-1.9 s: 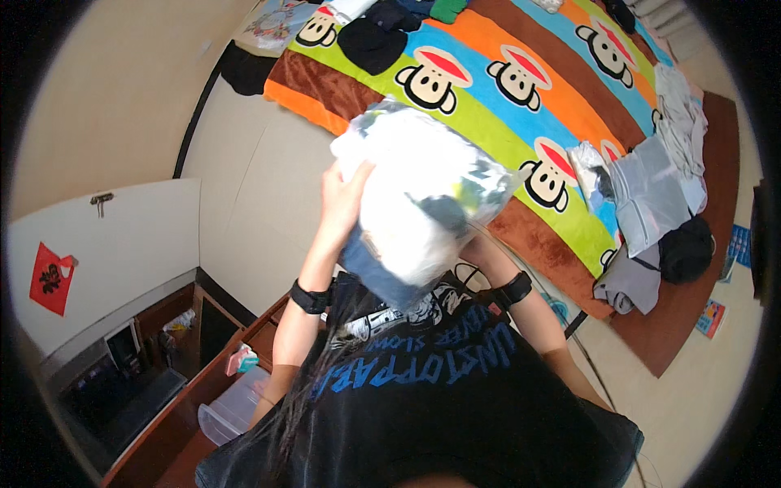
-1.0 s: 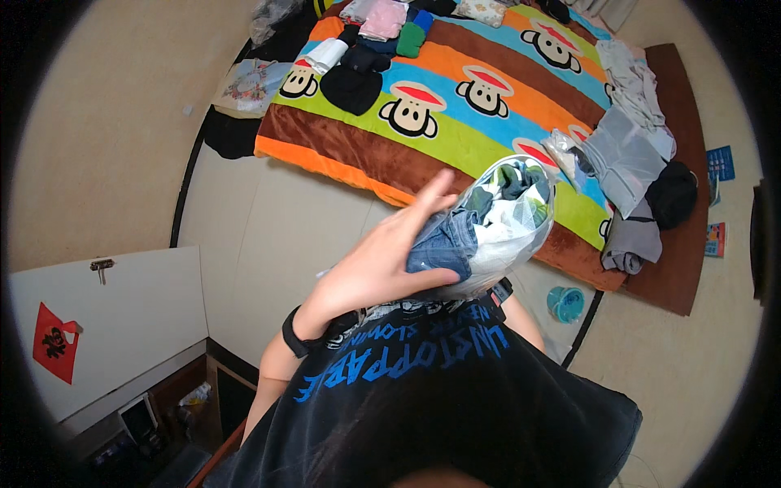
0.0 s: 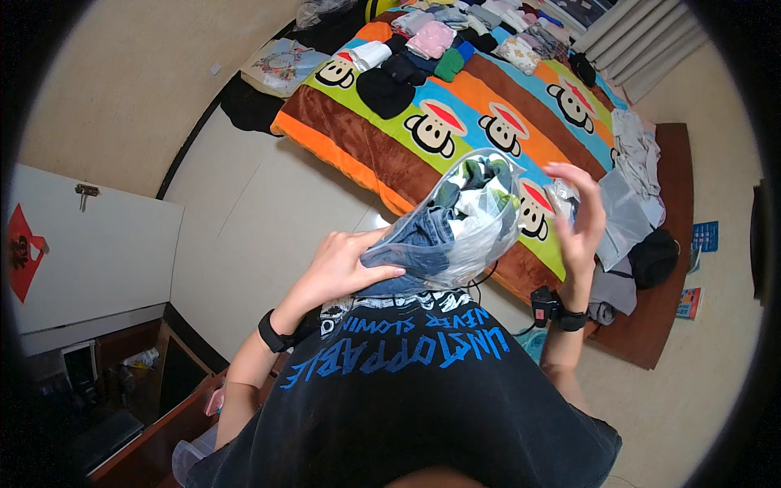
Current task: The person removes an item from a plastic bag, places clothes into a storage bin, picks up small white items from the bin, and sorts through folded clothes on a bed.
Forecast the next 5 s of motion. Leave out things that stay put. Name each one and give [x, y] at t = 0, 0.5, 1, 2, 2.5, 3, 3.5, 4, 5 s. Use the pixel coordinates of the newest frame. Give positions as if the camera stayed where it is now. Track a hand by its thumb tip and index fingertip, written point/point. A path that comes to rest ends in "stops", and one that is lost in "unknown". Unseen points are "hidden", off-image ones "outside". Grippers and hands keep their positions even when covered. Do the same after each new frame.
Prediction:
clear zip bag of clothes: [445, 234] [415, 251] [405, 251] [376, 270] [371, 275] [377, 269] [386, 259] [373, 259] [349, 261]
left hand: [402, 273]/[399, 233] [387, 281]/[383, 245] [378, 278]/[377, 253] [355, 292]/[356, 267] [365, 282]/[358, 251] [409, 268]/[422, 236] [409, 258]/[410, 245] [394, 257]/[395, 244] [363, 252]/[363, 242]
right hand: [546, 212]/[557, 171] [453, 272]/[432, 230] [443, 261]/[424, 229] [401, 267]/[395, 238] [409, 267]/[412, 246] [419, 265]/[418, 248] [433, 274]/[433, 247] [418, 273]/[419, 248] [395, 272]/[396, 233]

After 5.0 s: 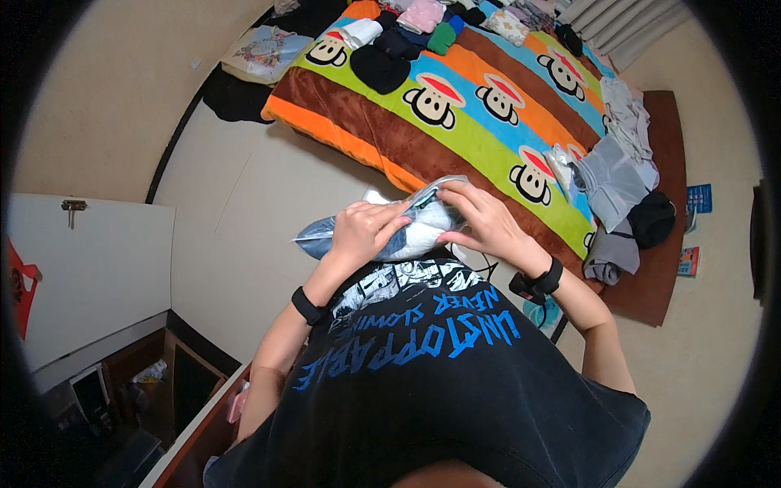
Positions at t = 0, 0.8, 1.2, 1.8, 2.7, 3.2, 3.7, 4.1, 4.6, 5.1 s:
clear zip bag of clothes: [393, 232] [509, 191] [541, 190] [554, 182] [553, 202] [552, 205] [552, 200] [556, 201] [557, 198] [545, 197]
left hand: [407, 221]/[404, 210] [491, 156]/[488, 170] [529, 156]/[518, 170] [528, 157]/[518, 172] [541, 161]/[530, 161] [544, 169]/[532, 170] [542, 171]/[532, 170] [575, 165]/[543, 160] [572, 159]/[548, 152] [548, 148]/[538, 147]
right hand: [444, 239]/[444, 198] [531, 128]/[524, 128] [553, 126]/[548, 126] [564, 117]/[562, 126] [554, 146]/[547, 142] [565, 153]/[557, 147] [571, 154]/[560, 148] [577, 166]/[562, 167] [577, 153]/[568, 144] [566, 147]/[558, 144]

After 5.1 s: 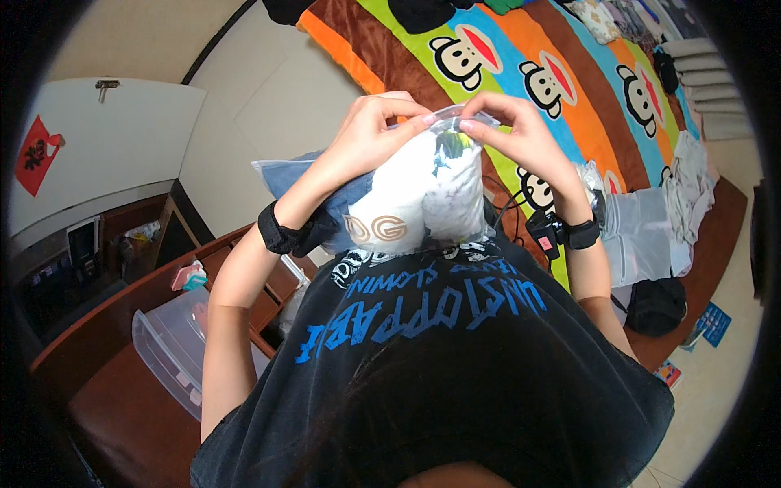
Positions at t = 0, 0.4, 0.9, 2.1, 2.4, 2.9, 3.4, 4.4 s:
left hand: [429, 123]/[428, 119] [438, 129]/[444, 109] [440, 126]/[443, 122] [410, 142]/[413, 134] [415, 140]/[416, 133] [417, 140]/[425, 130] [418, 129]/[412, 110] [414, 136]/[418, 107]
right hand: [464, 130]/[463, 124] [476, 123]/[476, 116] [489, 114]/[488, 117] [482, 119]/[482, 122] [482, 118]/[483, 121] [480, 117]/[482, 120] [484, 114]/[485, 116] [481, 116]/[483, 113]

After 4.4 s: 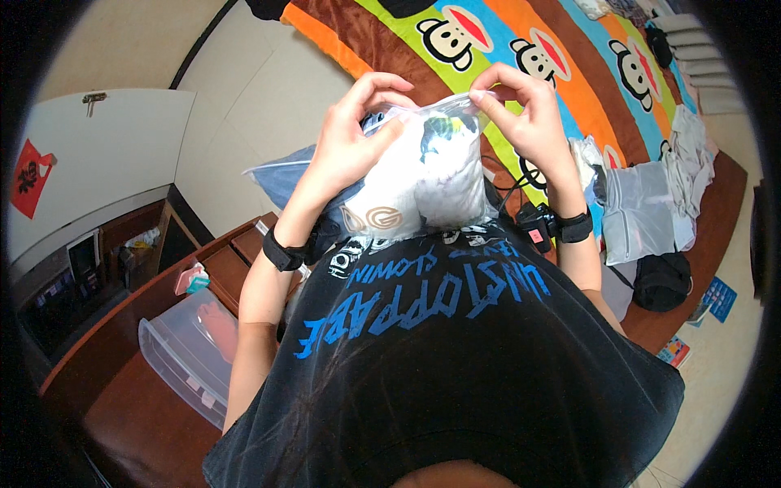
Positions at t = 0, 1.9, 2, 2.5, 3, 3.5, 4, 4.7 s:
clear zip bag of clothes: [384, 177] [372, 195] stops
left hand: [405, 120]/[407, 90] [403, 129]/[401, 104] [401, 129]/[403, 105] [399, 125]/[388, 114] [401, 130]/[404, 117] [402, 129]/[407, 120] [398, 129]/[404, 114] [401, 127]/[393, 101]
right hand: [475, 96]/[478, 93] [433, 124]/[436, 114] [432, 117]/[434, 110] [433, 122]/[439, 113] [434, 117]/[440, 111] stops

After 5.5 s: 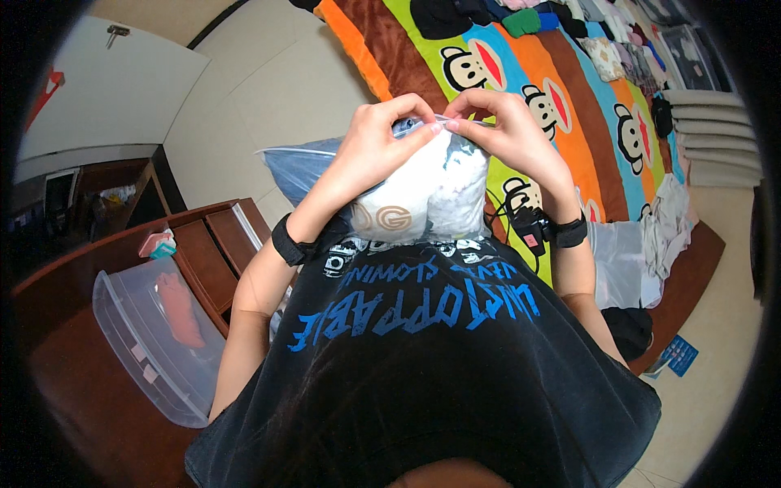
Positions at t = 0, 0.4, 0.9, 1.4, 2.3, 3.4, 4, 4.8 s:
clear zip bag of clothes: [390, 187] [416, 181] [444, 177] [445, 177] [441, 180] [447, 176] [439, 174] [419, 179]
left hand: [436, 130]/[426, 122] [464, 136]/[460, 133] [481, 140]/[483, 138] [484, 142]/[491, 131] [485, 145]/[484, 138] [493, 138]/[489, 135] [448, 132]/[452, 127] [440, 138]/[441, 131]
right hand: [452, 127]/[454, 120] [481, 135]/[482, 130] [511, 145]/[509, 139] [514, 147]/[512, 144] [512, 145]/[507, 143] [513, 148]/[513, 144] [511, 150]/[514, 147] [469, 141]/[467, 129]

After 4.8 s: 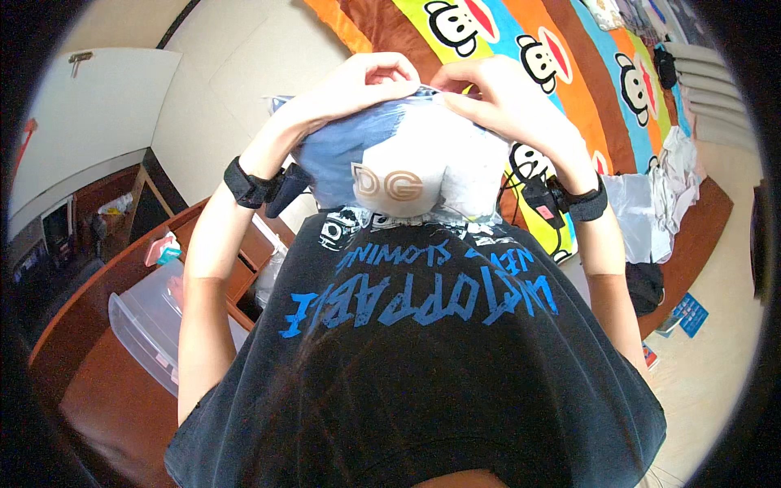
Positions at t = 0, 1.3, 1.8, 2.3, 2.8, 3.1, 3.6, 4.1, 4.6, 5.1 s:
clear zip bag of clothes: [393, 151] [391, 159] [401, 147] [406, 143] [414, 144] [413, 147] [403, 151] [404, 151] [404, 146] [402, 145]
left hand: [413, 100]/[415, 92] [400, 102]/[400, 96] [413, 90]/[408, 91] [419, 89]/[415, 87] [440, 89]/[434, 81] [434, 91]/[430, 85] [391, 102]/[396, 93] [391, 102]/[381, 98] [392, 92]/[385, 92] [379, 97]/[377, 92]
right hand: [446, 101]/[445, 87] [459, 99]/[460, 98] [466, 93]/[467, 92] [454, 92]/[462, 86] [463, 92]/[469, 92] [455, 90]/[461, 90] [452, 101]/[461, 99] [423, 93]/[432, 84] [417, 93]/[421, 89] [419, 95]/[422, 94]

